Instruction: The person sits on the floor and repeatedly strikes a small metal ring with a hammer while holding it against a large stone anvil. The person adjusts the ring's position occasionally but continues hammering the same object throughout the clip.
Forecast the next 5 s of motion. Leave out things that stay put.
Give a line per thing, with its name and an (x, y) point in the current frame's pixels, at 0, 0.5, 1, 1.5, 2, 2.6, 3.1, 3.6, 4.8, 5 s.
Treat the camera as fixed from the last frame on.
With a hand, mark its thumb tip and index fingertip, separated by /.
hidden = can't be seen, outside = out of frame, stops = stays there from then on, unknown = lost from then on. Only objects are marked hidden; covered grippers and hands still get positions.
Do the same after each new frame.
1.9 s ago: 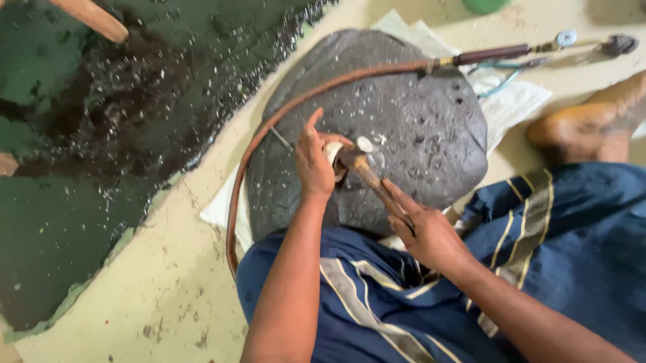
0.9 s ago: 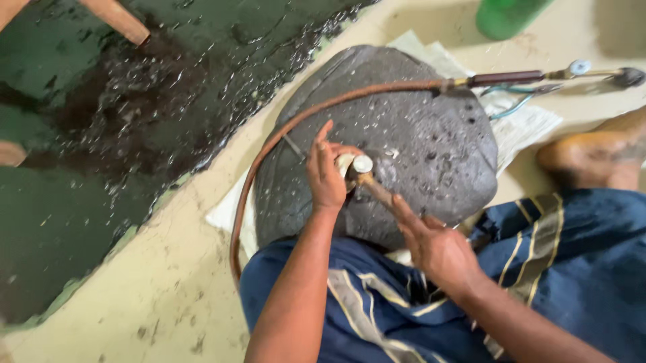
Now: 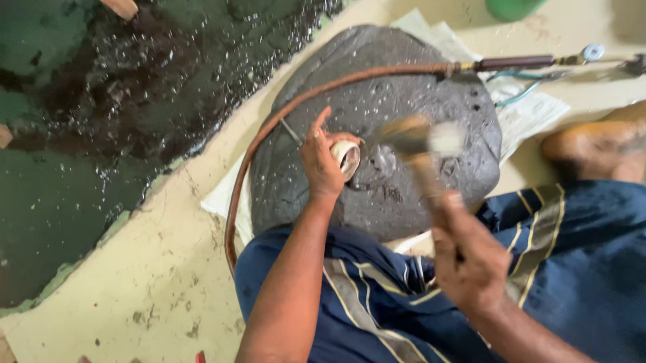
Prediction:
wooden-handled hammer: (428, 176) (381, 179) (385, 187) (380, 186) (412, 173) (418, 188) (382, 175) (369, 170) (375, 175) (389, 173)
wide silver metal ring: (346, 160) (347, 157) (346, 158) (345, 161) (346, 158) (348, 158) (348, 152) (322, 154) (336, 156) (334, 156)
left hand: (321, 132)/(331, 110) (317, 122)/(336, 104) (318, 126)/(330, 109) (320, 119)/(318, 98) (324, 118)/(336, 100) (328, 123)/(338, 107) (331, 114)/(342, 104) (293, 123)/(310, 103) (305, 120)/(324, 104) (304, 124)/(323, 107)
right hand: (431, 218)/(441, 187) (410, 224)/(409, 188) (416, 226)/(416, 192) (401, 225)/(400, 187) (414, 213)/(421, 174) (420, 219)/(425, 180) (409, 215)/(401, 178) (394, 207)/(393, 170) (406, 209)/(401, 181) (413, 207)/(414, 177)

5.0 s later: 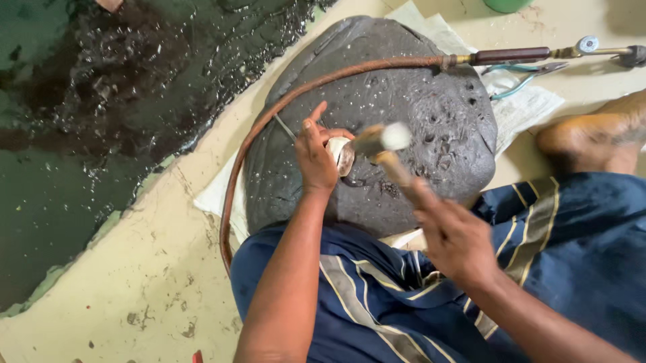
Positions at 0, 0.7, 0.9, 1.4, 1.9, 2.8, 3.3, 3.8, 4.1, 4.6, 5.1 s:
wooden-handled hammer: (400, 173) (380, 169) (450, 160) (374, 178) (410, 163) (370, 183) (374, 174) (373, 182) (392, 170) (401, 190) (376, 186)
left hand: (309, 123)/(327, 105) (316, 112)/(329, 100) (312, 117)/(331, 101) (315, 115)/(328, 96) (317, 113)/(333, 100) (328, 122)/(343, 113) (315, 123)/(332, 102) (316, 121)/(322, 98) (316, 125)/(333, 112) (316, 132)/(332, 113) (322, 124)/(344, 123)
right hand: (425, 208)/(427, 178) (406, 211)/(402, 176) (423, 205)/(428, 173) (403, 218)/(398, 185) (420, 205)/(426, 173) (394, 223)/(387, 191) (402, 215)/(398, 183) (397, 222)/(390, 187) (408, 214)/(413, 182) (402, 220)/(405, 191) (399, 223)/(398, 191)

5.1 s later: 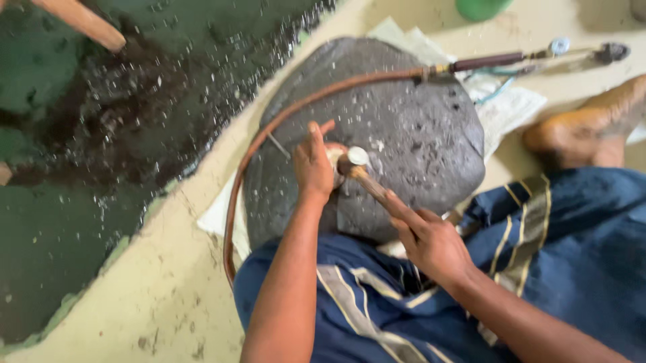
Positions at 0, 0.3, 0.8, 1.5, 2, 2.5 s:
left hand: (309, 126)/(333, 125) (305, 135)/(323, 120) (298, 141)/(310, 120) (303, 143)/(321, 122) (305, 126)/(327, 115) (306, 139)/(322, 120)
right hand: (398, 222)/(394, 188) (399, 225)/(394, 192) (392, 229)/(382, 197) (400, 232)/(393, 197) (399, 229)/(389, 194) (403, 231)/(394, 195)

